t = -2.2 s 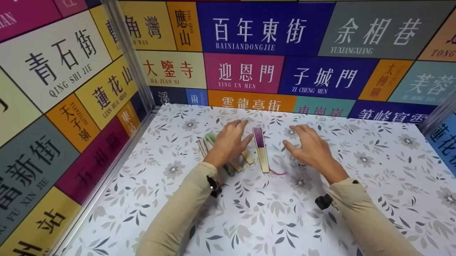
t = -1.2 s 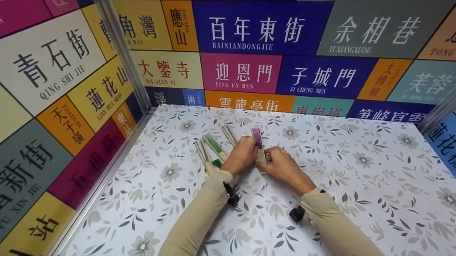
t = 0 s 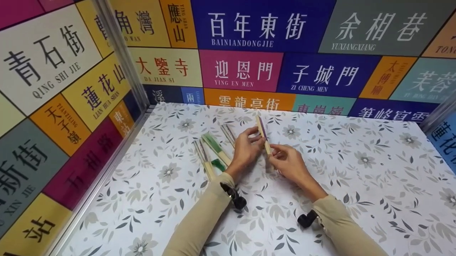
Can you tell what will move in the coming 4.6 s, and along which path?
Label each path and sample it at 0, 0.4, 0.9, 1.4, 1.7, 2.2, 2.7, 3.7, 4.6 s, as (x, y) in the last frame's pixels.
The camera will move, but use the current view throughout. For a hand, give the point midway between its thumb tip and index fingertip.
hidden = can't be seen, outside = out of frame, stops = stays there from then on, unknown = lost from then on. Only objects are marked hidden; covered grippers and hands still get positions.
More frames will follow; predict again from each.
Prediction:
purple folding fan: (264, 137) (274, 130) (278, 130) (280, 132) (282, 134) (286, 135) (285, 136) (286, 129) (286, 127)
left hand: (266, 130) (278, 123) (282, 130) (283, 133) (285, 135) (286, 135) (283, 136) (279, 135) (278, 134)
right hand: (274, 147) (279, 143) (284, 144) (284, 145) (285, 145) (285, 147) (285, 148) (289, 148) unknown

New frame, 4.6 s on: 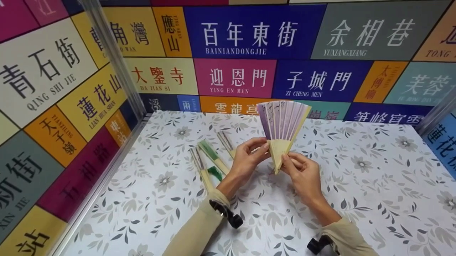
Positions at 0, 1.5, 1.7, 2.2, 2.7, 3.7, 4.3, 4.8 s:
purple folding fan: (281, 133) (284, 129) (284, 129) (285, 129) (286, 127) (286, 126) stops

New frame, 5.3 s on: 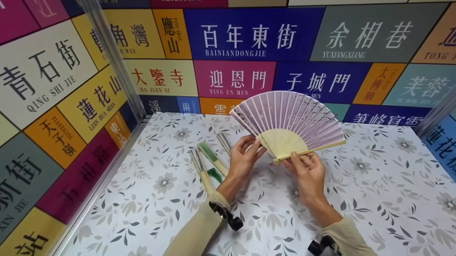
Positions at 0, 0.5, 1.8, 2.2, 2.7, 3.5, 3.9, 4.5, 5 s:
purple folding fan: (286, 124) (286, 123) (284, 122) (283, 121) (282, 121) (282, 123) (288, 122) (300, 128) (316, 132)
left hand: (263, 137) (262, 136) (258, 134) (257, 134) (256, 135) (257, 139) (263, 138) (275, 143) (288, 143)
right hand: (299, 148) (300, 147) (299, 147) (300, 147) (300, 147) (299, 148) (309, 144) (321, 147) (335, 149)

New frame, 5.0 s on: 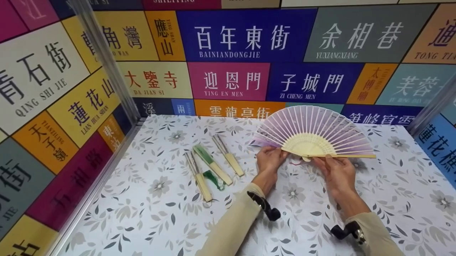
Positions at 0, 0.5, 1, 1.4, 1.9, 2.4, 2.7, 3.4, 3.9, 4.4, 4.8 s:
purple folding fan: (311, 132) (330, 137) (348, 138) (349, 143) stops
left hand: (283, 144) (304, 142) (319, 137) (321, 136) (318, 133) (312, 131) (305, 129) (270, 129) (245, 133) (237, 137) (231, 143)
right hand: (330, 149) (349, 152) (363, 153) (362, 152) (364, 151) (365, 151) (367, 152) (338, 136) (307, 139) (267, 155) (249, 163)

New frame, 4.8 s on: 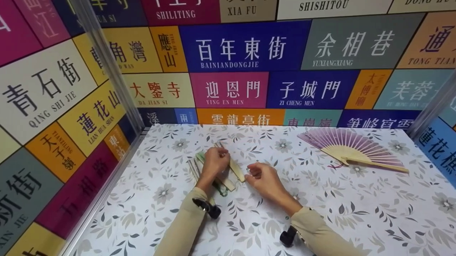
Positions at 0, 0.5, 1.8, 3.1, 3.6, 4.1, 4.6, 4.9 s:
white folding fan with red blossoms: (232, 163) (234, 162) (243, 152) (264, 142) stops
left hand: (233, 150) (234, 153) (240, 143) (266, 146) stops
right hand: (250, 169) (245, 170) (253, 164) (273, 160) stops

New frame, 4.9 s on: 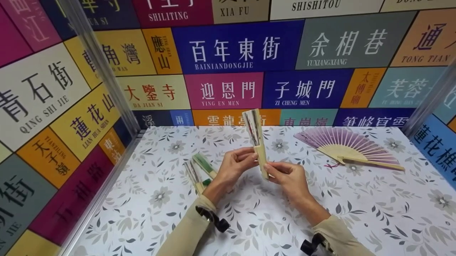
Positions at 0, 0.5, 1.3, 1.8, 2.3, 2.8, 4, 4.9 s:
white folding fan with red blossoms: (258, 144) (259, 142) (261, 140) (263, 139) (265, 138) (267, 138) (270, 137) (273, 135)

